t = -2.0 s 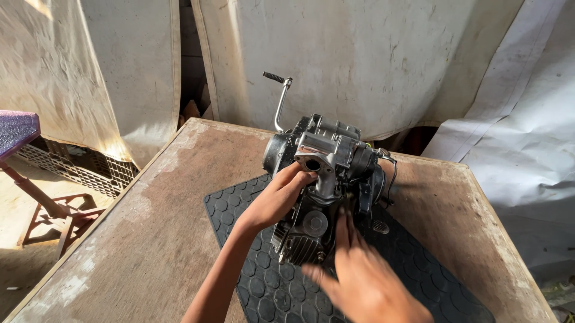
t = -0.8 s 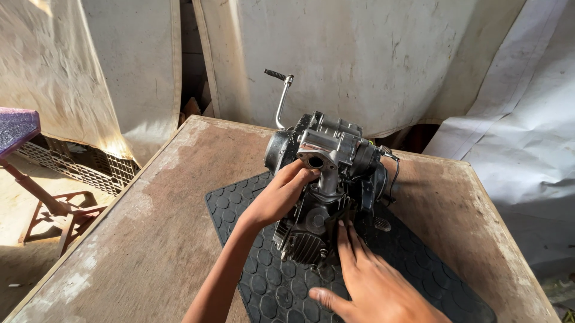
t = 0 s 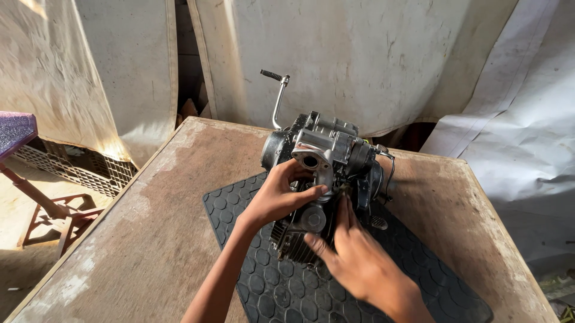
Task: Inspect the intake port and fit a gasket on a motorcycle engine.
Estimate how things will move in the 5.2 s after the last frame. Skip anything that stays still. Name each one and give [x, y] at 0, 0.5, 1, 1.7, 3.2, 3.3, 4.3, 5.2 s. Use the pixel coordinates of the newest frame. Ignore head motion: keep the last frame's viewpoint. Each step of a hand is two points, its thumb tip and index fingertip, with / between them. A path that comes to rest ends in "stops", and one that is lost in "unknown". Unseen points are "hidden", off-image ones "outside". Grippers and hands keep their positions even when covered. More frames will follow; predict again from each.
right hand: [309, 234]/[346, 194] [305, 239]/[344, 196] [309, 255]/[346, 207] [317, 227]/[345, 186] [315, 235]/[351, 199] [315, 230]/[353, 193] [313, 238]/[348, 196] [309, 270]/[344, 219]

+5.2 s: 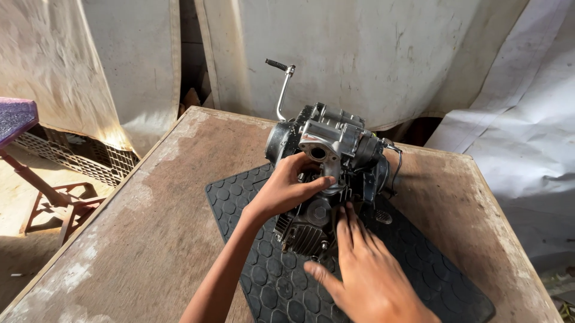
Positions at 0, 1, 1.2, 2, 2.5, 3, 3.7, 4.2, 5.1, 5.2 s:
right hand: [310, 263]/[347, 212] [306, 271]/[347, 216] [304, 271]/[344, 219] [307, 262]/[342, 210] [315, 259]/[341, 203] [319, 266]/[339, 211] [320, 250]/[345, 199] [314, 261]/[343, 208] [314, 252]/[351, 193] [314, 264]/[350, 205]

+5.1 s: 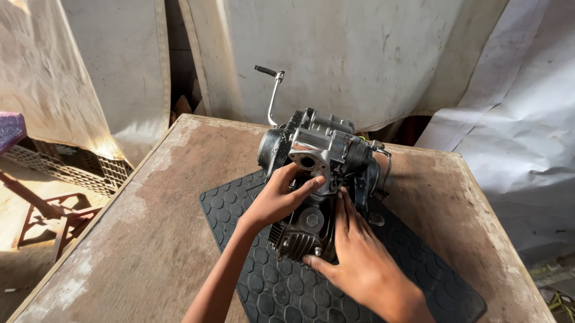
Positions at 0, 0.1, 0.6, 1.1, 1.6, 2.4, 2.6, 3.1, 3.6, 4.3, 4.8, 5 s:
left hand: [320, 181]/[317, 179] [321, 181]/[317, 181] [320, 182]/[313, 185] [320, 180]/[317, 181] [321, 182]/[314, 186] [319, 181]/[312, 186] [315, 180]/[311, 189] [307, 181]/[306, 178] [306, 182]/[304, 179] [309, 178]/[306, 181] [310, 177]/[308, 183] [311, 178]/[309, 184]
right hand: [309, 258]/[343, 197] [309, 269]/[342, 209] [312, 260]/[344, 199] [311, 260]/[344, 191] [331, 278]/[341, 197] [330, 275]/[345, 198] [328, 297]/[342, 223] [318, 294]/[342, 221] [327, 270]/[347, 193] [337, 285]/[348, 203] [324, 266]/[348, 191] [312, 291]/[341, 224]

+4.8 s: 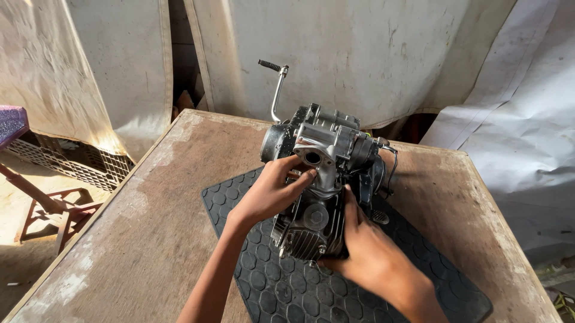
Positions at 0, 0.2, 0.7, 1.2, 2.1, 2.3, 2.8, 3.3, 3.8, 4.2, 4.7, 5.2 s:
dark flexible sheet (sandpaper or gasket material): hidden [337, 223] hidden hidden [339, 222] [340, 223] [341, 223] [339, 225] [348, 248] [351, 242] [353, 244] [361, 243]
left hand: [313, 174]/[311, 180] [313, 174]/[311, 181] [312, 174]/[309, 182] [312, 174]/[309, 182] [315, 174]/[309, 181] [315, 174]/[310, 181] [313, 175]/[310, 180] [313, 174]/[308, 182] [313, 174]/[309, 183] [314, 175]/[311, 182] [313, 174]/[309, 182] [314, 205]/[305, 180]
right hand: [325, 264]/[351, 188] [313, 289]/[344, 222] [320, 282]/[346, 202] [315, 261]/[350, 186] [303, 273]/[348, 220] [312, 235]/[350, 185] [311, 252]/[351, 209] [306, 260]/[346, 220] [347, 221]/[344, 206] [343, 216]/[351, 200] [349, 244]/[347, 228] [351, 247]/[344, 227]

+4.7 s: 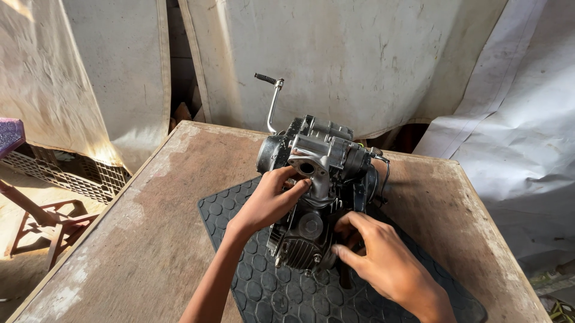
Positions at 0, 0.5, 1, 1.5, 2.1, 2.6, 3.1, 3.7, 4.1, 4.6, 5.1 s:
dark flexible sheet (sandpaper or gasket material): [347, 251] [354, 251] [345, 239] [324, 227] [322, 229] stops
left hand: [307, 183]/[303, 191] [308, 213]/[299, 189] [341, 224]/[343, 207] [313, 204]/[330, 197] [312, 206]/[319, 200] [317, 215]/[323, 200] [316, 207]/[322, 200] [314, 211]/[323, 203] [318, 210]/[326, 199] [316, 211]/[325, 202] [321, 213]/[324, 205]
right hand: [342, 252]/[340, 235] [345, 254]/[338, 235] [356, 222]/[353, 199] [353, 219]/[349, 202] [353, 219]/[341, 210] [340, 221]/[338, 209] [341, 215]/[337, 203] [338, 218]/[334, 202] [338, 216]/[334, 208] [341, 218]/[335, 203] [339, 224]/[333, 209]

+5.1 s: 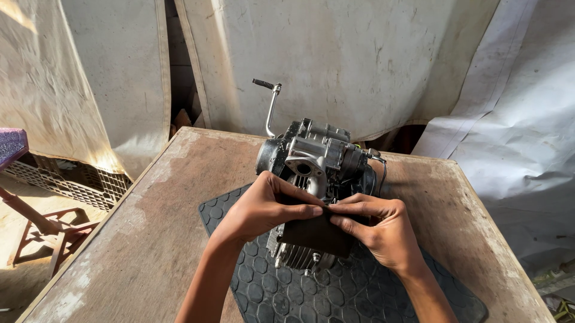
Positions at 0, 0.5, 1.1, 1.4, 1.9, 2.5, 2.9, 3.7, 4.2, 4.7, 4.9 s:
dark flexible sheet (sandpaper or gasket material): [317, 230] [321, 226] [331, 216] [339, 209] [339, 205] [338, 209] [337, 206] [335, 205] [337, 206] [333, 211] [332, 213]
left hand: [319, 213]/[322, 205] [314, 213]/[323, 200] [323, 203]/[333, 189] [332, 201]/[343, 190] [332, 202]/[339, 190] [334, 204]/[336, 191] [327, 205]/[331, 191] [332, 216]/[334, 200] [329, 217]/[339, 197] [317, 219]/[324, 210] [318, 218]/[326, 207]
right hand: [336, 224]/[330, 209] [335, 217]/[332, 202] [350, 211]/[346, 200] [358, 207]/[356, 195] [354, 212]/[351, 193] [347, 205]/[348, 195] [348, 202]/[347, 192] [344, 210]/[342, 199] [339, 220]/[340, 203] [337, 224]/[329, 211] [327, 231]/[327, 209]

